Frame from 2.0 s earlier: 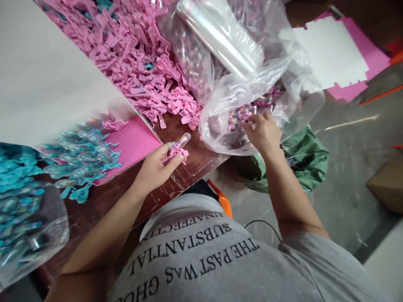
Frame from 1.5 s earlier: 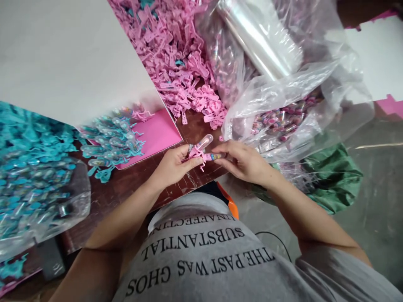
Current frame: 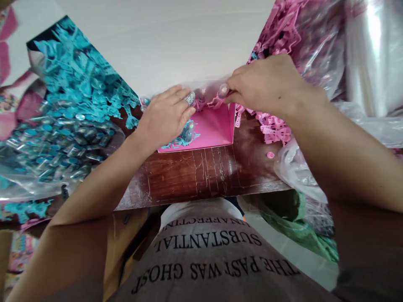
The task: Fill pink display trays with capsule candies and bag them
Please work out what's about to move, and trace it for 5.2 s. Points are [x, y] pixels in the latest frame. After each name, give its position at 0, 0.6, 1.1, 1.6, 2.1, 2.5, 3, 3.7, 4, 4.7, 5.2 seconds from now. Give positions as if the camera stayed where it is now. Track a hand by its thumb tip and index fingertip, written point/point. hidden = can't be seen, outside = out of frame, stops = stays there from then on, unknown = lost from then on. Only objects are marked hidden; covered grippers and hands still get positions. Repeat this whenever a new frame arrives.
pink plastic candy holder: hidden hidden hidden hidden hidden hidden hidden [265, 164] [264, 169] [261, 175] [252, 164]
clear candy capsule: hidden hidden hidden hidden hidden hidden [325, 162] [303, 161] [292, 173] [274, 179] [262, 154]
left hand: [195, 112]/[193, 114] [191, 110]/[192, 113] [214, 113]/[203, 111] [219, 85]/[207, 92] [267, 111]/[259, 117] [259, 133]/[261, 128] [278, 138]/[279, 134] [269, 167]/[265, 153] [269, 175]/[264, 167] [258, 177]/[253, 176] [270, 176]/[254, 160]
right hand: [217, 101]/[237, 98] [215, 101]/[223, 95] [220, 89]/[215, 88] [233, 76]/[228, 85] [362, 111]/[389, 79] [317, 159]/[315, 149] [325, 159]/[320, 150] [298, 167]/[295, 156] [289, 179]/[282, 168] [294, 178]/[274, 181] [319, 161]/[321, 151]

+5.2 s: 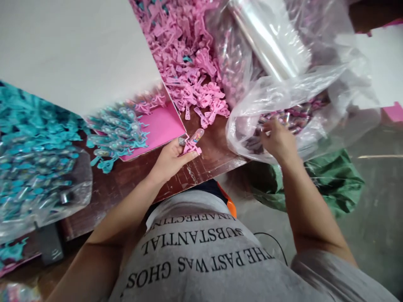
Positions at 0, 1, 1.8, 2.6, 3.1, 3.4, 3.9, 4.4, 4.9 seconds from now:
pink plastic candy holder: [191, 148] [170, 156] [154, 157] [145, 124] [141, 109] hidden hidden hidden hidden
clear candy capsule: [196, 137] [181, 149] [162, 147] hidden hidden hidden hidden hidden hidden
clear candy capsule: [266, 131] [183, 158] [167, 158] hidden hidden hidden hidden hidden hidden
pink plastic candy holder: hidden hidden hidden hidden hidden hidden hidden [202, 134] [208, 147]
clear candy capsule: hidden hidden hidden hidden hidden hidden hidden [268, 120] [220, 141]
left hand: [204, 153]/[196, 144] [177, 160]/[169, 156] [160, 163]/[163, 161] [135, 113]/[128, 119] [136, 108]/[125, 118] [135, 101]/[128, 107] [220, 111]/[219, 97] [204, 136]/[205, 129] [210, 147]/[209, 152]
right hand: [262, 132]/[262, 124] [180, 156]/[184, 155] [172, 162]/[150, 146] [141, 115]/[146, 112] [136, 104]/[139, 105] [139, 101]/[136, 100] [264, 123]/[262, 119] [264, 130]/[261, 117] [216, 147]/[213, 143]

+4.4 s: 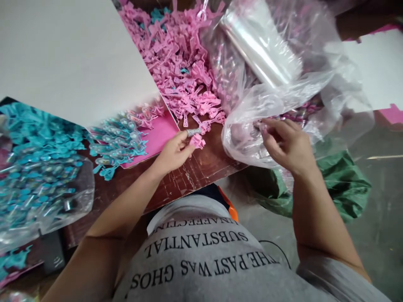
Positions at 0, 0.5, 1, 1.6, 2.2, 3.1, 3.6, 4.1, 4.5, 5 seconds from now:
pink plastic candy holder: [198, 141] [203, 154] [199, 153] [191, 157] [172, 156] [151, 104] [160, 117] [156, 117] [154, 119] [156, 114]
clear candy capsule: [261, 126] [214, 148] [204, 144] [192, 145] [181, 145] [156, 93] [165, 111] [157, 107] [155, 115] hidden
clear candy capsule: hidden hidden [276, 128] [214, 150] [182, 157] hidden hidden hidden hidden hidden
left hand: [200, 143]/[201, 136] [205, 154]/[205, 158] [199, 149]/[198, 156] [197, 158]/[196, 159] [178, 161]/[175, 161] [151, 121]/[146, 126] [145, 119]/[150, 121] [140, 123]/[144, 130] [148, 122]/[144, 122] [147, 114]/[145, 120]
right hand: [257, 135]/[254, 123] [209, 154]/[207, 150] [260, 123]/[263, 125] [220, 155]/[217, 144] [178, 161]/[180, 154] unknown

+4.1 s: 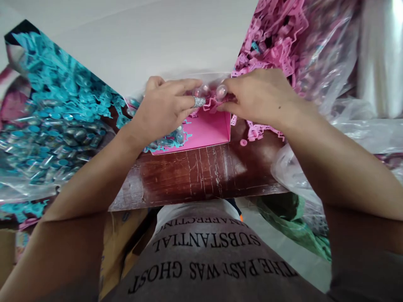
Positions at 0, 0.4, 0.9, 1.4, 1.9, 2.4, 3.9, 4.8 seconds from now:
pink plastic candy holder: [213, 104] [210, 106] [215, 100] [219, 97] hidden hidden hidden hidden
clear candy capsule: [221, 91] [213, 102] hidden hidden hidden hidden hidden hidden
pink plastic candy holder: hidden hidden hidden hidden hidden hidden [265, 174] [241, 177]
clear candy capsule: hidden hidden hidden hidden hidden [370, 162] [280, 176] [253, 166]
left hand: [195, 108]/[193, 119] [206, 111]/[199, 109] [205, 98]/[199, 105] [217, 100]/[205, 105] [265, 136]/[265, 135] unknown
right hand: [214, 109]/[224, 101] [215, 114]/[217, 100] [221, 98]/[216, 92] [228, 92]/[220, 95] outside [354, 155]/[353, 148] [314, 179]/[291, 182] [262, 190]/[261, 184]

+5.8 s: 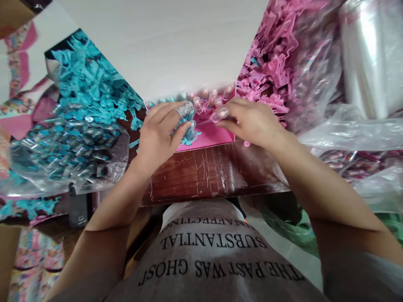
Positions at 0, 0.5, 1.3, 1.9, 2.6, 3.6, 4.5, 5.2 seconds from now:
pink plastic candy holder: [213, 119] [204, 118] hidden hidden hidden hidden hidden hidden
clear candy capsule: [222, 113] [199, 116] hidden hidden hidden hidden hidden hidden
pink plastic candy holder: hidden hidden hidden [277, 158] [284, 179] [261, 165] [228, 118] [234, 106]
clear candy capsule: hidden hidden hidden [350, 170] [300, 183] [277, 160] [234, 112] hidden
left hand: [191, 125]/[186, 121] [200, 124]/[191, 122] [279, 123]/[283, 121] [262, 167]/[275, 155] [286, 182]/[283, 177] [272, 179]/[264, 171] [219, 117]/[204, 121] [238, 115]/[231, 113]
right hand: [218, 122]/[218, 118] [201, 118]/[203, 112] [378, 146]/[375, 131] [345, 175]/[351, 157] [339, 180]/[298, 193] [286, 185]/[282, 175] [226, 126]/[235, 118] [237, 114]/[234, 98]

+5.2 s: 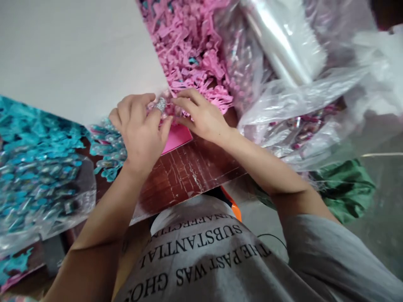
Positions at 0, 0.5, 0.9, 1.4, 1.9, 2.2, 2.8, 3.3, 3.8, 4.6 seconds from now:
pink plastic candy holder: hidden hidden [233, 157] [247, 167] [249, 169] [248, 174] [223, 168] [215, 158] [211, 157] [208, 167]
clear candy capsule: hidden hidden [309, 124] [272, 162] [267, 161] [260, 162] [233, 168] [222, 154] [216, 146] [218, 155]
clear candy capsule: hidden hidden hidden hidden hidden hidden hidden hidden [273, 140] [223, 169]
left hand: [174, 117]/[169, 117] [226, 118]/[224, 105] [220, 132]/[221, 131] [239, 165]/[239, 162] [243, 163]/[244, 164] [247, 168]/[244, 167] [223, 167]/[221, 168] [210, 158]/[209, 160] [218, 161]/[213, 154] [216, 171]/[210, 166]
right hand: [176, 116]/[169, 102] [304, 119]/[306, 115] [301, 122]/[303, 117] [265, 165]/[265, 155] [265, 165]/[263, 158] [260, 165]/[257, 157] [231, 171]/[223, 163] [254, 148]/[238, 149] [264, 141]/[267, 138] [225, 172]/[220, 168]

